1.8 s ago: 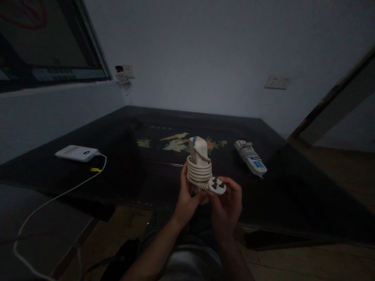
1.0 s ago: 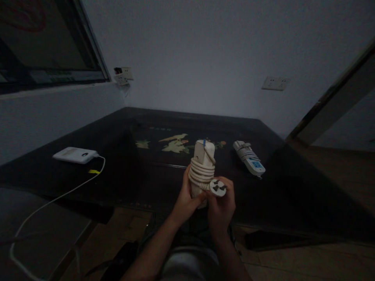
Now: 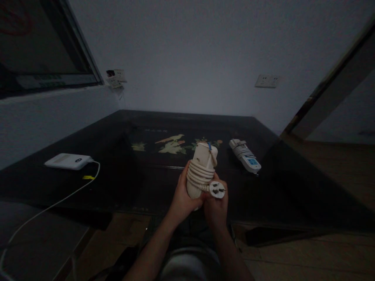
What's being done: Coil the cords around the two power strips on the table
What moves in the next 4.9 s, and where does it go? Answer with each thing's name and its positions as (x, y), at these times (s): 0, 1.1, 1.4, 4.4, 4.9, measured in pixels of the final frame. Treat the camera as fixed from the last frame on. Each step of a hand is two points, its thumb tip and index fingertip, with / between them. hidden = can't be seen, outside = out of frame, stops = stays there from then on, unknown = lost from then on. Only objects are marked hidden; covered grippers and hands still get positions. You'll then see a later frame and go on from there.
white Philips power strip with cord: (201, 172) (200, 172) (201, 173) (181, 208) (195, 178)
left hand: (207, 194)/(189, 163) (205, 193)/(194, 171) (206, 195)/(195, 168) unknown
right hand: (204, 192)/(209, 182) (200, 194)/(205, 177) (201, 194)/(204, 185) (213, 204)/(219, 190) (210, 191)/(216, 180)

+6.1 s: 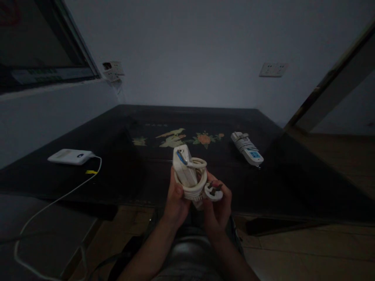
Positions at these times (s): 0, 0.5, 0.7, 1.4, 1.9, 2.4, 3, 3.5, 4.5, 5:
white Philips power strip with cord: (190, 177) (188, 175) (188, 176) (193, 177) (192, 177) (189, 177) (195, 178) (195, 176) (197, 170) (194, 169)
left hand: (179, 184)/(184, 163) (182, 183)/(181, 164) (183, 186)/(184, 165) (190, 194)/(192, 169) (184, 184)/(189, 165) (185, 184)/(183, 166) (190, 186)/(192, 172) (191, 189)/(190, 170) unknown
right hand: (207, 197)/(214, 183) (200, 197)/(206, 184) (201, 198)/(206, 183) (204, 200)/(213, 188) (206, 198)/(214, 186) (202, 200)/(206, 188) (207, 195)/(214, 184) (205, 197)/(212, 187) (187, 200)/(173, 192) (172, 201)/(159, 197)

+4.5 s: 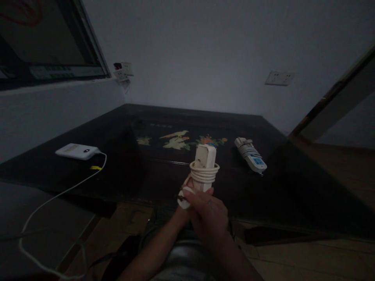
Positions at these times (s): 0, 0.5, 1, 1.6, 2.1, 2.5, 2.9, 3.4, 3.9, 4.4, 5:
white Philips power strip with cord: (203, 173) (200, 172) (206, 173) (217, 195) (186, 165) (209, 179) (217, 193) (207, 184) (191, 172) (197, 178) (200, 178)
right hand: (192, 202)/(179, 193) (178, 202)/(165, 197) (202, 198)/(191, 181) (217, 135)/(217, 131) (245, 138)/(240, 138) (261, 84)/(260, 70) (201, 126)/(200, 118) unknown

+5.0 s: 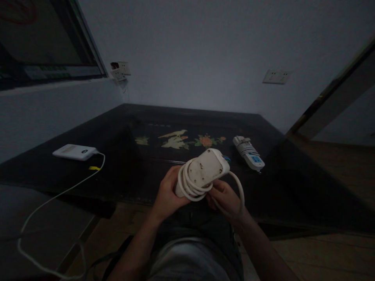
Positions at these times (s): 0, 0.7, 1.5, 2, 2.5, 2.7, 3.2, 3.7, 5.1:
left hand: (194, 192)/(190, 169) (194, 192)/(189, 169) (200, 198)/(191, 170) (198, 197)/(187, 164) (201, 199)/(190, 167) (200, 201)/(189, 167) (194, 201)/(186, 165) (196, 200)/(191, 171) (195, 197)/(182, 166)
right hand: (202, 188)/(205, 191) (206, 188)/(207, 190) (206, 179)/(210, 181) (208, 179)/(210, 184) (211, 180)/(211, 185) (209, 179)/(211, 184) (208, 176)/(207, 183) (215, 176)/(211, 184) (222, 182)/(218, 186)

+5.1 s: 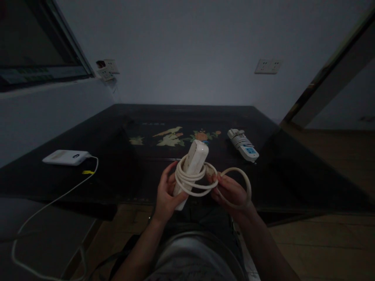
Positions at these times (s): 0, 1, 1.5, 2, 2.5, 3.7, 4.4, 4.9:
white Philips power strip with cord: (190, 173) (196, 179) (179, 170) (180, 171) (184, 171) (182, 172) (202, 182) (224, 205)
left hand: (189, 192)/(176, 163) (190, 206)/(181, 172) (176, 186)/(169, 165) (178, 178)/(180, 168) (177, 176)/(187, 168) (173, 177)/(184, 173) (185, 183)/(208, 192) (205, 207)/(219, 199)
right hand: (215, 175)/(213, 180) (206, 180)/(206, 187) (222, 169)/(219, 180) (262, 164)/(253, 173) (253, 180)/(246, 192) (253, 163)/(246, 172) (225, 164)/(222, 173) (206, 171)/(201, 174)

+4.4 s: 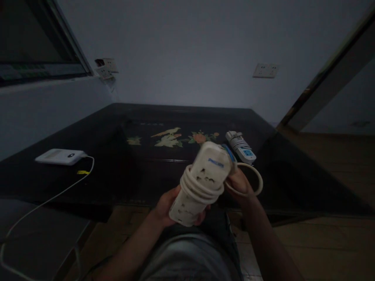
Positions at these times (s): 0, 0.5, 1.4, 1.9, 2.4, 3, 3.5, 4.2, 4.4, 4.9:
white Philips power strip with cord: (200, 184) (222, 208) (190, 166) (174, 148) (165, 155) (171, 163) (192, 182) (229, 214) (226, 204) (202, 157)
left hand: (183, 186)/(206, 195) (203, 210)/(216, 202) (185, 180)/(181, 166) (173, 162)/(160, 145) (159, 160)/(164, 155) (156, 168)/(178, 160) (177, 184)/(198, 202) (215, 232)/(213, 202) (213, 220)/(208, 195) unknown
right hand: (223, 166)/(220, 175) (204, 173)/(199, 176) (265, 116)/(260, 103) unknown

